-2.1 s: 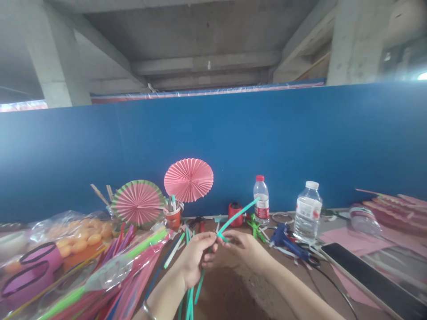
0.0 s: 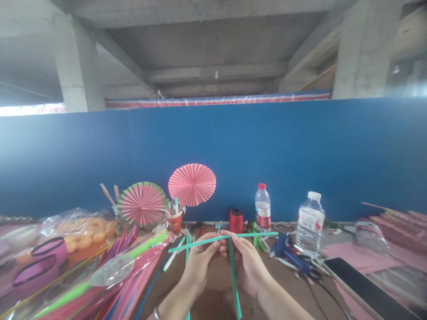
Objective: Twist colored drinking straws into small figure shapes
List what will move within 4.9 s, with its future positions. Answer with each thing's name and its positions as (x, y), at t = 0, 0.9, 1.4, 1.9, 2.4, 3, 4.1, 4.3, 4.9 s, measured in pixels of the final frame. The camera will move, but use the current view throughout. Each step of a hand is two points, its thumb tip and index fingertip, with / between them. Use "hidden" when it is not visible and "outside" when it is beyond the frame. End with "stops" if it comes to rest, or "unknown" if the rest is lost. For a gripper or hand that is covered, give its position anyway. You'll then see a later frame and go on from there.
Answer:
twisted teal straw figure: (230, 236) (221, 239) (224, 243) (224, 248) (222, 248) (223, 257) (231, 246) (237, 243) (239, 244)
left hand: (219, 244)/(220, 239) (216, 240)/(215, 240) (221, 244)/(221, 242) (221, 246)/(222, 247) (220, 244)/(220, 250) (225, 258)/(225, 261) (227, 250)/(228, 251) (226, 248)/(229, 251) (223, 249)/(228, 255)
right hand: (233, 234)/(225, 231) (230, 238)/(227, 238) (229, 239)/(227, 243) (226, 242)/(225, 247) (224, 243)/(224, 243) (223, 250)/(227, 250) (228, 249)/(229, 243) (228, 247)/(230, 243) (230, 245)/(233, 247)

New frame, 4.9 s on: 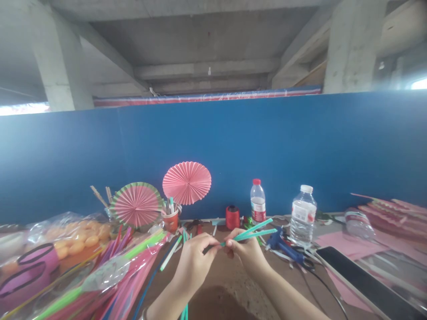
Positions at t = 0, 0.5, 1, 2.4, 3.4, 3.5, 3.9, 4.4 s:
twisted teal straw figure: (235, 239) (233, 230) (233, 226) (220, 246) (221, 253) stops
left hand: (218, 245)/(223, 251) (209, 242)/(213, 247) (211, 238)/(216, 236) (218, 236)/(218, 238) (211, 232)/(214, 231) (211, 231)/(215, 230) (218, 237)/(220, 232) (216, 241)/(221, 229)
right hand: (226, 241)/(229, 243) (250, 216)/(250, 220) (259, 208)/(255, 214) (227, 237)/(221, 238) (220, 241)/(218, 240) (223, 243)/(218, 240) (223, 246)/(219, 244) (224, 242)/(215, 235)

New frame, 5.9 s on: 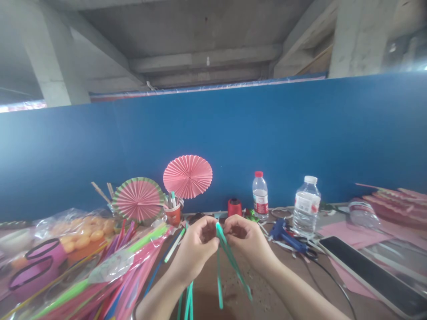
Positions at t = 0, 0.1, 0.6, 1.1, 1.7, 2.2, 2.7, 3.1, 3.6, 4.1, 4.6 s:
twisted teal straw figure: (223, 244) (224, 245) (223, 233) (225, 234) (221, 238) (222, 244) (221, 242) (220, 244) (224, 242) (226, 245) (220, 245)
left hand: (217, 240)/(223, 228) (216, 239)/(223, 227) (221, 234)/(220, 230) (217, 231)/(220, 228) (219, 228)/(221, 228) (218, 227)/(219, 226) (216, 227)/(219, 226) (217, 230)/(218, 229) (220, 231)/(221, 233) (221, 236)/(221, 236) (218, 230)/(217, 229)
right hand: (226, 238)/(228, 234) (229, 237)/(228, 235) (235, 233)/(233, 231) (232, 232)/(233, 236) (234, 228)/(229, 234) (229, 236)/(223, 233) (226, 233)/(220, 231) (222, 235)/(222, 234) (226, 231)/(223, 231) (226, 231)/(224, 233) (225, 232)/(219, 228)

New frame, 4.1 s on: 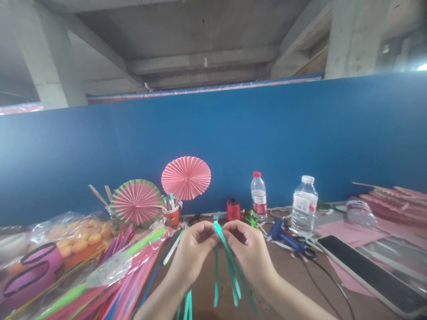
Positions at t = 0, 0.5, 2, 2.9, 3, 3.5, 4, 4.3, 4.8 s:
twisted teal straw figure: (224, 246) (219, 246) (223, 230) (230, 233) (230, 235) (213, 223) (215, 225) stops
left hand: (219, 238)/(219, 237) (216, 232)/(216, 230) (217, 237)/(223, 236) (215, 246)/(220, 242) (215, 245)/(220, 242) (211, 229)/(213, 235) (213, 231)/(215, 237) stops
right hand: (224, 232)/(222, 235) (223, 234)/(217, 229) (226, 227)/(226, 229) (228, 238)/(224, 238) (226, 238)/(223, 237) (233, 224)/(223, 217) stops

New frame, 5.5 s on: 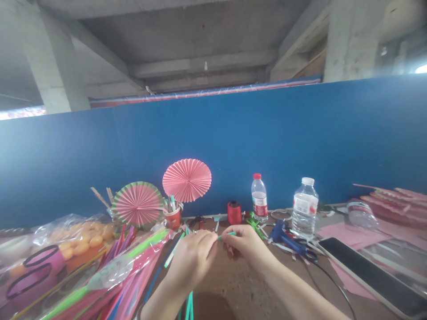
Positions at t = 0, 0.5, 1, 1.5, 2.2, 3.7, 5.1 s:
twisted teal straw figure: (222, 237) (222, 246) (225, 248) (229, 250) hidden (184, 280) (217, 233)
single teal straw: hidden hidden hidden hidden hidden (236, 265) (233, 214)
left hand: (213, 242)/(217, 244) (216, 248)/(221, 245) (215, 253)/(219, 259) (215, 247)/(222, 242) (213, 260)/(217, 268) (188, 258)/(188, 266) (222, 218)/(218, 223)
right hand: (222, 235)/(223, 240) (225, 245)/(228, 247) (230, 253)/(223, 264) (224, 241)/(227, 251) (228, 256)/(225, 264) (221, 237)/(215, 232) (231, 216)/(224, 218)

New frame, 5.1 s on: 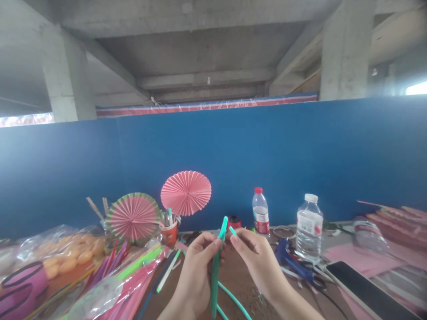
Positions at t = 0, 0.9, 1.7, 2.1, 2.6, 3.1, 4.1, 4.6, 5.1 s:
twisted teal straw figure: (218, 256) (230, 243) (231, 242) (234, 244) (232, 245) (234, 244) (183, 243) (175, 249) (210, 296)
single teal straw: (234, 234) (243, 235) (245, 235) (256, 284) (252, 280) (264, 303) (257, 306) (231, 275) outside
left hand: (223, 238)/(218, 244) (227, 249)/(231, 250) (227, 251)/(229, 255) (222, 258)/(230, 244) (220, 252)/(227, 250) (222, 252)/(229, 247) (221, 266)/(232, 262) (208, 265)/(217, 275) (194, 297)/(198, 307)
right hand: (232, 237)/(225, 238) (232, 238)/(232, 246) (233, 240)/(235, 252) (236, 235)/(246, 252) (233, 240)/(237, 255) (233, 242)/(233, 252) (231, 256)/(235, 275) (232, 272)/(229, 283) (207, 301)/(210, 313)

